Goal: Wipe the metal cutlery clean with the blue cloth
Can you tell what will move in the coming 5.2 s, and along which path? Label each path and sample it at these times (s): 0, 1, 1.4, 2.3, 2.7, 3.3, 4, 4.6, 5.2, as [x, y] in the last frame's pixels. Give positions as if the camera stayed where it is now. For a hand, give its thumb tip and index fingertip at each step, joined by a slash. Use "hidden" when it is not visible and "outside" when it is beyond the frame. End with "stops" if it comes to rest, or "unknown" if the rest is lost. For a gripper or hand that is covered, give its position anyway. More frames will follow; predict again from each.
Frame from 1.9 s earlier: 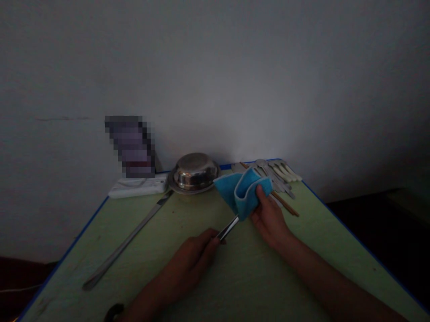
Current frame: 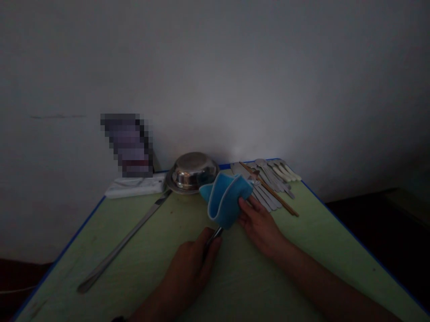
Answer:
metal table knife: [219, 232] [213, 165] [176, 206] [193, 192] [226, 153] [215, 177] [211, 180] [211, 184] [215, 182]
blue cleaning cloth: [226, 199] [244, 129] [187, 175] [208, 161] [222, 158] [244, 154] [237, 156] [234, 163] [241, 155]
left hand: [218, 240]/[220, 246] [189, 199]/[181, 221] [180, 210]/[168, 226] [186, 206]/[182, 217] [185, 204]/[181, 214] [187, 208]/[191, 215] [201, 199]/[194, 212] [201, 202]/[195, 217] [190, 213]/[192, 229]
right hand: [241, 198]/[235, 190] [244, 119]/[235, 126] [203, 167]/[189, 183] [224, 153]/[209, 160] unknown

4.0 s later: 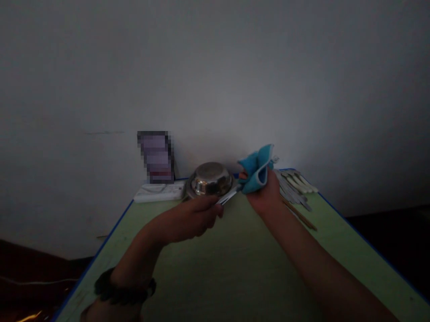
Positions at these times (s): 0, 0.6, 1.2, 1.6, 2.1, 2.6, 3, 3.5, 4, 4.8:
metal table knife: [234, 191] [234, 194] [238, 193] [239, 199] [240, 197] [228, 204] [235, 198] [242, 199] [228, 216] [226, 221]
blue cleaning cloth: [257, 169] [254, 176] [261, 168] [254, 171] [259, 165] [239, 175] [250, 169] [255, 167] [228, 183] [235, 196]
left hand: [226, 208]/[220, 220] [226, 211]/[219, 224] [217, 220]/[219, 235] [212, 249]/[218, 251] [209, 247]/[221, 239] [213, 241]/[222, 237] [215, 230]/[213, 246] [231, 215]/[230, 233] [229, 234]/[227, 249] [217, 239]/[210, 262]
right hand: [261, 158]/[260, 166] [264, 161]/[254, 171] [268, 153]/[264, 161] [264, 154]/[254, 160] [271, 152]/[258, 154] [251, 158]/[239, 164] [261, 155]/[249, 158] [264, 151]/[254, 154] [239, 172]/[232, 183] [246, 189]/[237, 190]

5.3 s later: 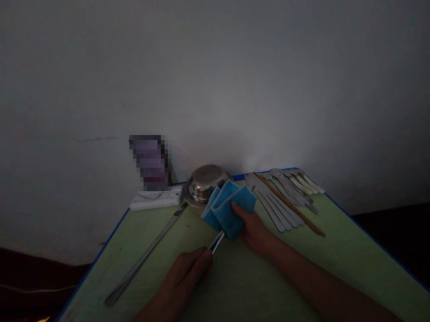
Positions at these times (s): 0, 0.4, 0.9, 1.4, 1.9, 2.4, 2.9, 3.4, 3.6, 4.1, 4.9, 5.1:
metal table knife: [220, 235] [226, 229] [217, 236] [225, 228] [225, 229] [221, 226] [225, 227] [225, 231] [224, 229] [229, 231] [226, 233] [223, 244]
blue cleaning cloth: [228, 207] [238, 200] [227, 208] [239, 198] [239, 199] [233, 202] [236, 202] [238, 202] [234, 203] [238, 201] stops
left hand: [210, 252]/[206, 278] [211, 252]/[204, 278] [210, 252]/[206, 276] [209, 251]/[206, 272] [212, 259]/[214, 245] [205, 251]/[213, 231] [202, 261]/[220, 237] [207, 265]/[221, 241] [207, 262]/[219, 238] [209, 272]/[219, 253] [200, 276]/[205, 281] [194, 289]/[199, 300]
right hand: [233, 202]/[227, 199] [247, 193]/[235, 193] [235, 202]/[230, 199] [242, 194]/[238, 193] [245, 193]/[236, 193] [237, 198]/[232, 196] [247, 192]/[233, 195] [244, 193]/[234, 194] [237, 198]/[232, 198] [244, 195]/[236, 196] [248, 194]/[239, 194] [249, 193]/[241, 193]

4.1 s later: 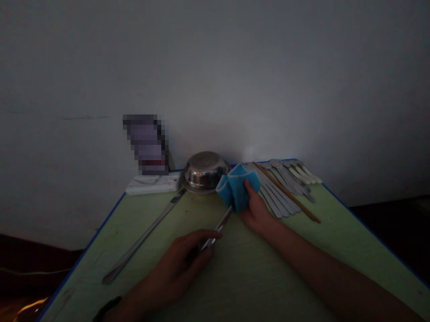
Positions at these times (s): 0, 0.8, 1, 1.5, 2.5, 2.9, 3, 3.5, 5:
metal table knife: [228, 214] [225, 216] [222, 225] [226, 211] [221, 218] [215, 218] [214, 218] [203, 231] [223, 208]
blue cleaning cloth: [237, 186] [238, 186] [240, 185] [236, 186] [228, 191] [226, 191] [224, 191] [216, 202] [238, 181]
left hand: [208, 251]/[217, 234] [198, 255]/[204, 259] [193, 266]/[198, 276] [209, 239]/[207, 228] [212, 238]/[205, 254] [209, 233]/[211, 233] [208, 233]/[211, 230] [209, 237]/[210, 232] [206, 232]/[207, 246]
right hand: [244, 181]/[235, 182] [248, 179]/[239, 180] [249, 179]/[240, 179] [243, 179]/[237, 180] [245, 181]/[231, 182] [226, 197]/[224, 189] [222, 200]/[221, 192] [212, 217]/[219, 212] [247, 179]/[238, 177]

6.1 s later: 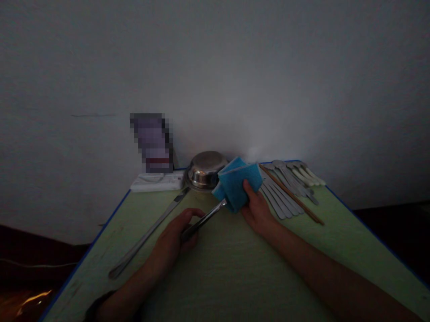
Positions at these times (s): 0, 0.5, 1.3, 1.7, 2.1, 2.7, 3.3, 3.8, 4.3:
metal table knife: [222, 204] [225, 208] [223, 216] [221, 216] [224, 213] [224, 214] [221, 216] [223, 216] [232, 223]
blue cleaning cloth: [237, 183] [236, 185] [231, 190] [231, 190] [234, 187] [234, 189] [230, 189] [231, 188] [233, 189]
left hand: [198, 222]/[203, 221] [212, 231]/[214, 244] [212, 235]/[215, 223] [209, 234]/[220, 225] [215, 236]/[216, 220] [214, 240]/[217, 229] [213, 237]/[215, 230] [213, 243]/[215, 222] [214, 266]/[222, 254]
right hand: [244, 179]/[239, 179] [246, 179]/[237, 179] [245, 179]/[234, 184] [244, 182]/[237, 184] [247, 182]/[241, 181] [246, 182]/[239, 182] [237, 189]/[234, 190] [239, 186]/[235, 188] unknown

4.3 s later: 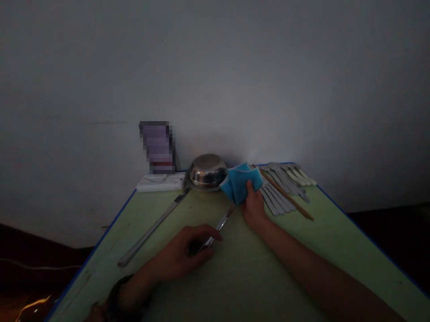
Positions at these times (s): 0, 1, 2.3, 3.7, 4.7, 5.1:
metal table knife: [227, 216] [220, 205] [218, 210] [222, 208] [226, 215] [219, 218]
left hand: [211, 250]/[218, 242] [206, 220]/[209, 219] [210, 225]/[213, 234] [210, 224]/[214, 233] [215, 241]/[211, 252] [214, 231]/[211, 243]

